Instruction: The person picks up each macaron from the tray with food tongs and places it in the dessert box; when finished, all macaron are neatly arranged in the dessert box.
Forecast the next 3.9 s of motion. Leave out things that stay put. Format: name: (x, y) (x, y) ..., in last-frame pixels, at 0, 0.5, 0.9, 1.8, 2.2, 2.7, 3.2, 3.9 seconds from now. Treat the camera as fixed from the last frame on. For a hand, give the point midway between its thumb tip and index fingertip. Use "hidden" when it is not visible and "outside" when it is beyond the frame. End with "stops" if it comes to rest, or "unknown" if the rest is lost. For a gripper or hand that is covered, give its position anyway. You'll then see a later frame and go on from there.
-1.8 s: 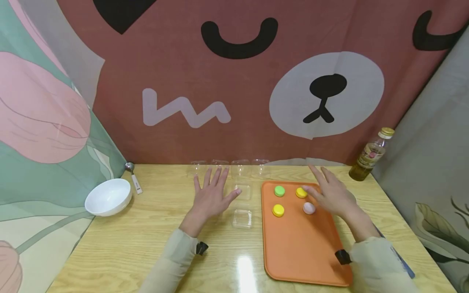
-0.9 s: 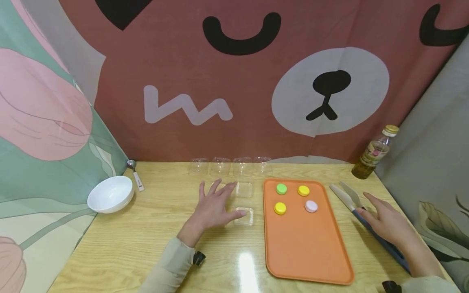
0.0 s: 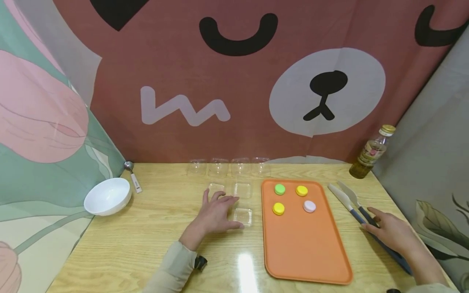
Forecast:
food tongs with blue handles: (355, 210) (355, 210) (356, 208) (356, 202) (345, 201) (330, 200) (316, 202) (309, 202)
right hand: (368, 217) (367, 220) (368, 217) (371, 211) (359, 210) (342, 210) (328, 209) (322, 209)

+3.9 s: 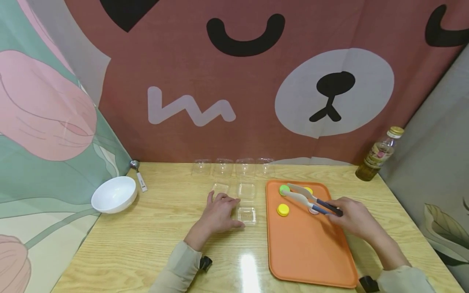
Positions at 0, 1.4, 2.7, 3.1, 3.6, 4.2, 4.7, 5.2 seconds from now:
food tongs with blue handles: (314, 203) (315, 202) (309, 202) (303, 206) (294, 213) (283, 216) stops
green macaron: (284, 190) (285, 187) (276, 187) (270, 192) (261, 201) (250, 207) stops
right hand: (327, 211) (327, 209) (322, 209) (318, 212) (310, 217) (299, 220) (294, 221) (295, 220)

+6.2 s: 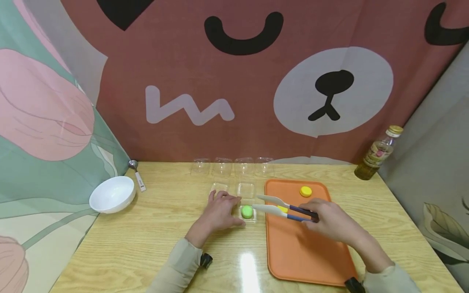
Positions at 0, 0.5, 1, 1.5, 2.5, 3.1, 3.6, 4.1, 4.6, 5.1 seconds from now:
food tongs with blue handles: (288, 212) (312, 200) (330, 196) (340, 197) (340, 208) (337, 209) (336, 208) (336, 208) (333, 204) (320, 200)
yellow macaron: (306, 191) (306, 191) (306, 191) (306, 191) (306, 191) (306, 192) (306, 192) (307, 191) (302, 187) (287, 184)
left hand: (245, 211) (245, 211) (238, 206) (211, 205) (211, 211) stops
right hand: (303, 216) (327, 208) (345, 206) (353, 206) (352, 215) (351, 217) (349, 216) (349, 215) (346, 212) (334, 207)

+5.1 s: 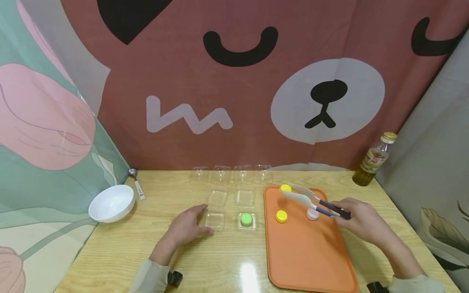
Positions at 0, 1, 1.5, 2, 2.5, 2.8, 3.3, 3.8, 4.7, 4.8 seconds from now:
food tongs with blue handles: (319, 205) (284, 201) (262, 208) (249, 212) (245, 217) (245, 218) (244, 218) (250, 215) (290, 201) (294, 202)
yellow macaron: (286, 190) (251, 190) (229, 200) (218, 209) (215, 217) stops
left hand: (211, 217) (213, 217) (213, 217) (213, 218) (214, 218) (214, 218) (213, 218) (213, 218) (227, 190) (231, 189)
right hand: (332, 212) (297, 207) (275, 212) (262, 217) (257, 221) (257, 222) (256, 222) (263, 219) (303, 206) (308, 208)

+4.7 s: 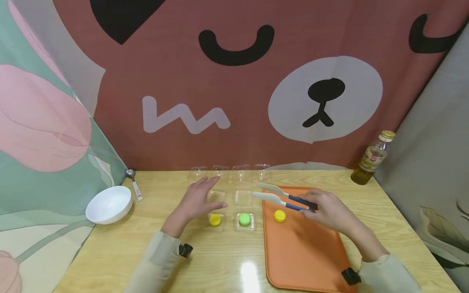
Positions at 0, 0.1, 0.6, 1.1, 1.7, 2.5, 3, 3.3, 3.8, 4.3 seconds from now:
food tongs with blue handles: (287, 201) (292, 202) (306, 212) (311, 223) (313, 226) (315, 230) (315, 231) (314, 231) (316, 223) (315, 211)
yellow macaron: (279, 216) (279, 216) (279, 216) (279, 216) (279, 216) (280, 215) (280, 216) (280, 215) (282, 208) (280, 195)
left hand: (225, 191) (229, 189) (240, 189) (242, 190) (243, 192) (242, 193) stops
right hand: (301, 206) (306, 208) (321, 218) (325, 229) (327, 232) (327, 236) (327, 237) (327, 237) (330, 230) (329, 218)

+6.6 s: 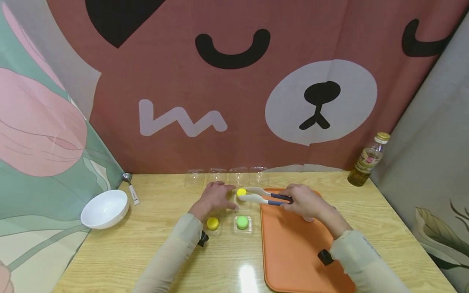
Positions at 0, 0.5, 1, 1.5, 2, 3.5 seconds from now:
food tongs with blue handles: (270, 199) (269, 200) (269, 200) (279, 200) (308, 197) (345, 231)
right hand: (282, 204) (281, 205) (281, 204) (292, 204) (321, 202) (362, 241)

